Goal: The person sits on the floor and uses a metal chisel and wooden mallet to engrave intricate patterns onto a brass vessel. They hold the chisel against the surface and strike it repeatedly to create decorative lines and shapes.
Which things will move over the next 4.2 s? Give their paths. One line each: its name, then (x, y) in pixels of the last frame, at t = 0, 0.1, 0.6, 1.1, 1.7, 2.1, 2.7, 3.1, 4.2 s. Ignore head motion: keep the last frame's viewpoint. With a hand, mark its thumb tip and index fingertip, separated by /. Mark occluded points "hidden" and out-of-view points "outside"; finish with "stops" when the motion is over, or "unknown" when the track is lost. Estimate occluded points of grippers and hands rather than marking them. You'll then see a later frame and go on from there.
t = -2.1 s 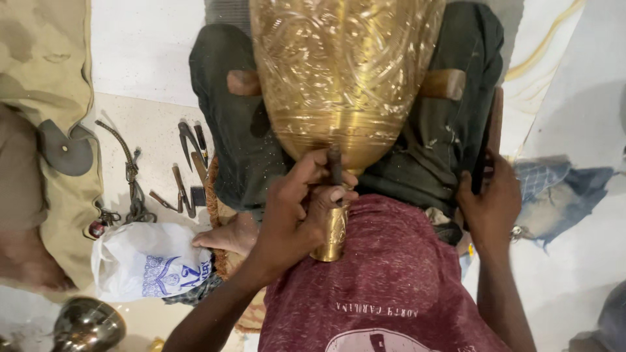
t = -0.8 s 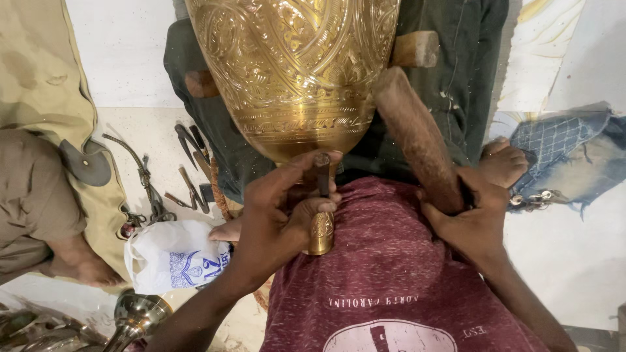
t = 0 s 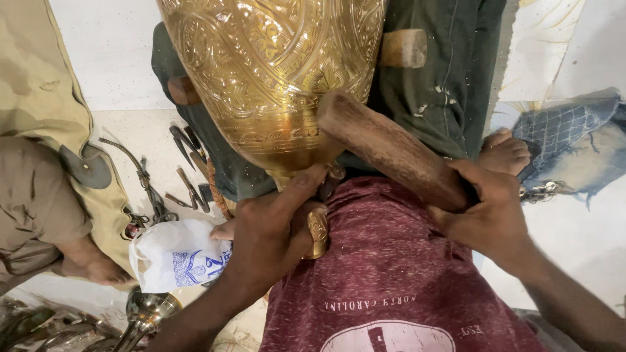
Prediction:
metal engraving chisel: (331, 183) (331, 184) (331, 185) (324, 189) (322, 185) (319, 185) (317, 189) (318, 200) (321, 190)
wooden mallet stick: (393, 152) (392, 148) (431, 100) (354, 159) (377, 140) (420, 85) (368, 158) (383, 169) (450, 106)
left hand: (297, 216)/(320, 163) (302, 218)/(321, 166) (313, 214)/(322, 170) (308, 209)/(315, 169) (309, 207)/(309, 175) (304, 208)/(307, 174) (302, 211)/(307, 174) (294, 210)/(306, 174) (298, 207)/(310, 177)
right hand: (436, 209)/(434, 178) (438, 209)/(434, 181) (434, 190)/(437, 178) (440, 199)/(420, 163) (415, 189)/(415, 167) (423, 191)/(417, 167) (440, 190)/(434, 172) (453, 193)/(446, 177) (468, 181)/(459, 155)

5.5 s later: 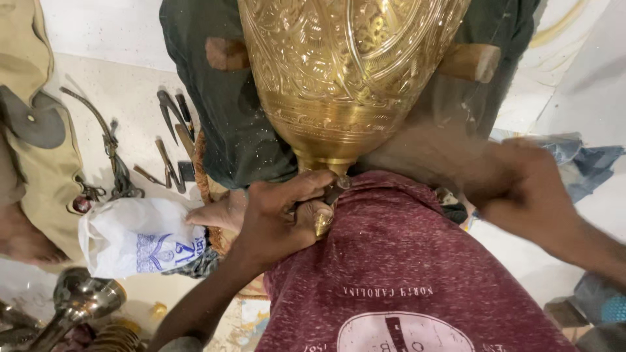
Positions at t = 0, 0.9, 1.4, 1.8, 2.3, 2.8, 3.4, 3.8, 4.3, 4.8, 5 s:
metal engraving chisel: (336, 191) (351, 188) (358, 189) (356, 194) (349, 199) (346, 216) (337, 157) (345, 155) stops
wooden mallet stick: (440, 161) (499, 112) (556, 118) (448, 174) (440, 176) (436, 184) (402, 59) (402, 63) (410, 65) (360, 41) (367, 57)
left hand: (313, 203)/(327, 178) (333, 202)/(344, 173) (330, 205)/(351, 172) (332, 204)/(352, 184) (331, 214)/(346, 178) (327, 210)/(341, 193) (347, 166)/(329, 137) (352, 168)/(342, 139) (356, 170)/(345, 141) (357, 176)/(345, 146) (357, 175)/(345, 146)
right hand: (458, 195)/(466, 189) (492, 193)/(490, 164) (504, 198)/(502, 181) (508, 212)/(509, 183) (511, 210)/(506, 187) (532, 209)/(535, 186) (541, 114)/(480, 17) (498, 79)/(403, 17) (486, 57)/(392, 15) (444, 44)/(357, 21) (443, 37)/(359, 19)

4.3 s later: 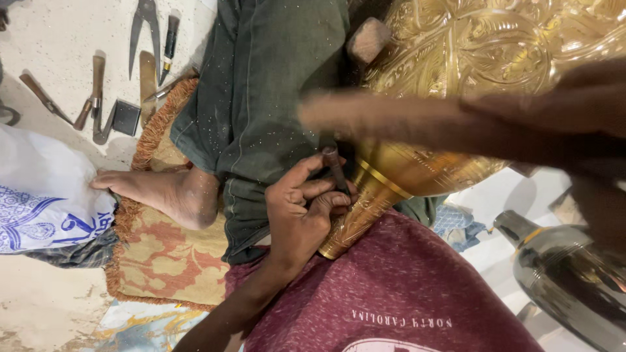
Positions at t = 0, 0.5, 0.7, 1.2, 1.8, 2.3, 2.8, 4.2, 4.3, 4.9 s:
metal engraving chisel: (337, 174) (335, 175) (335, 176) (333, 179) (331, 183) (328, 187) (325, 180) (320, 176) (322, 174) (323, 179)
wooden mallet stick: (460, 127) (437, 87) (433, 103) (438, 65) (410, 115) (404, 77) (402, 132) (386, 154) (376, 112) (389, 156)
left hand: (339, 189)/(340, 159) (337, 194)/(339, 163) (338, 194)/(340, 163) (336, 196)/(336, 164) (331, 198)/(335, 170) (326, 202)/(330, 172) (322, 199)/(328, 171) (317, 189)/(326, 170) (319, 190)/(328, 173) (322, 193)/(327, 169)
right hand: (518, 150)/(474, 83) (504, 128)/(449, 72) (504, 122)/(450, 70) (498, 127)/(434, 91) (499, 171)/(428, 122) (478, 160)/(428, 136) (486, 195)/(452, 127) (452, 164)/(393, 125) (455, 165)/(405, 114) (454, 159)/(384, 116)

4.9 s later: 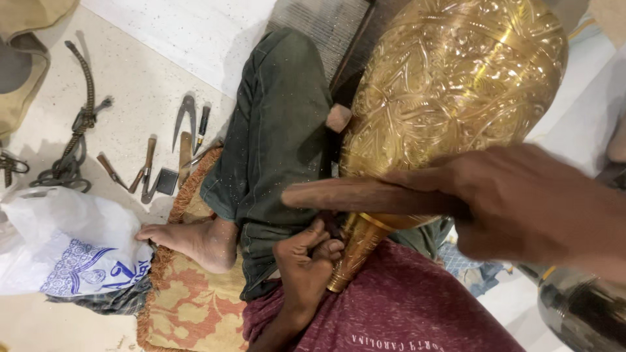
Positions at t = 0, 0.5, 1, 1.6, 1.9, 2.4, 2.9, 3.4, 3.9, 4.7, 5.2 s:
metal engraving chisel: (331, 224) (330, 225) (328, 225) (325, 228) (324, 229) (321, 232) (318, 228) (319, 230) (322, 231) (322, 240) (322, 238)
wooden mallet stick: (377, 198) (381, 199) (372, 192) (363, 98) (350, 166) (351, 198) (348, 185) (340, 175) (341, 169) (336, 141) (355, 205)
left hand: (330, 237)/(333, 215) (328, 237)/(334, 218) (329, 238)/(333, 218) (324, 246)/(325, 228) (324, 245)/(327, 231) (319, 246)/(320, 224) (320, 244)/(322, 223) (318, 247)/(323, 230) (320, 248)/(320, 228) (317, 247)/(317, 227) (318, 241)/(324, 232)
right hand: (432, 197)/(368, 165) (467, 206)/(404, 175) (440, 217)/(394, 174) (431, 201)/(388, 159) (430, 195)/(383, 153) (413, 199)/(373, 164) (412, 203)/(375, 166) (410, 200)/(369, 160) (407, 236)/(370, 195) (422, 212)/(386, 147) (437, 225)/(397, 195)

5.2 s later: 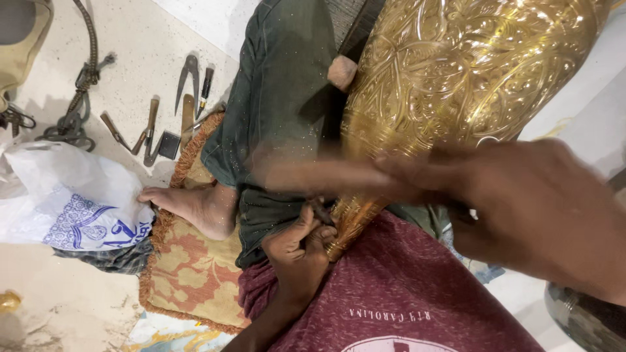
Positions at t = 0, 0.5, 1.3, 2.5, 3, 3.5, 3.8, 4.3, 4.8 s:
engraved brass vessel: (469, 66) (469, 66) (469, 66) (446, 85) (470, 101) (454, 117) stops
metal engraving chisel: (323, 213) (323, 212) (326, 221) hidden hidden outside (169, 86) (349, 188) (346, 194)
wooden mallet stick: (357, 176) (350, 155) (362, 195) (449, 244) (449, 244) (449, 244) (436, 230) (436, 244) (432, 225)
right hand: (443, 203)/(402, 169) (413, 195)/(370, 137) (436, 221)/(393, 197) (354, 199)/(401, 162) (383, 184)/(343, 149) (369, 215)/(385, 181) (405, 250)/(429, 236) (409, 255)/(412, 238) (396, 258)/(415, 240)

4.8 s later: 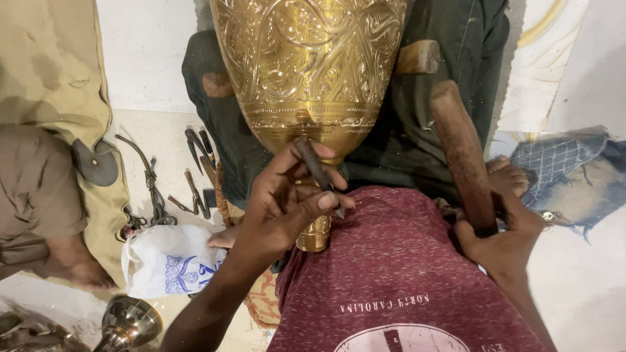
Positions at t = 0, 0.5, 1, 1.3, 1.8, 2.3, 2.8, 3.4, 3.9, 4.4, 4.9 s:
metal engraving chisel: (318, 174) (318, 172) (335, 186) (338, 185) (334, 193) (335, 188) (328, 200) (333, 193) (332, 196) stops
wooden mallet stick: (465, 159) (440, 168) (431, 175) (404, 166) (401, 177) (430, 113) (370, 171) (423, 161) (406, 179) (433, 163) (538, 121)
left hand: (331, 200)/(331, 155) (328, 194)/(327, 151) (311, 208)/(328, 166) (304, 224)/(330, 165) (300, 225)/(329, 172) (300, 220)/(325, 173) (301, 221)/(324, 181) (306, 220)/(324, 185) (301, 221)/(323, 180) (306, 219)/(323, 180) (309, 223)/(327, 181)
right hand: (463, 212)/(477, 183) (450, 218)/(462, 189) (440, 221)/(451, 206) (445, 225)/(449, 199) (456, 221)/(454, 209) (446, 215)/(440, 198) (434, 209)/(435, 191) (451, 213)/(449, 192) (465, 225)/(453, 204) (454, 218)/(459, 206) (461, 201)/(467, 189)

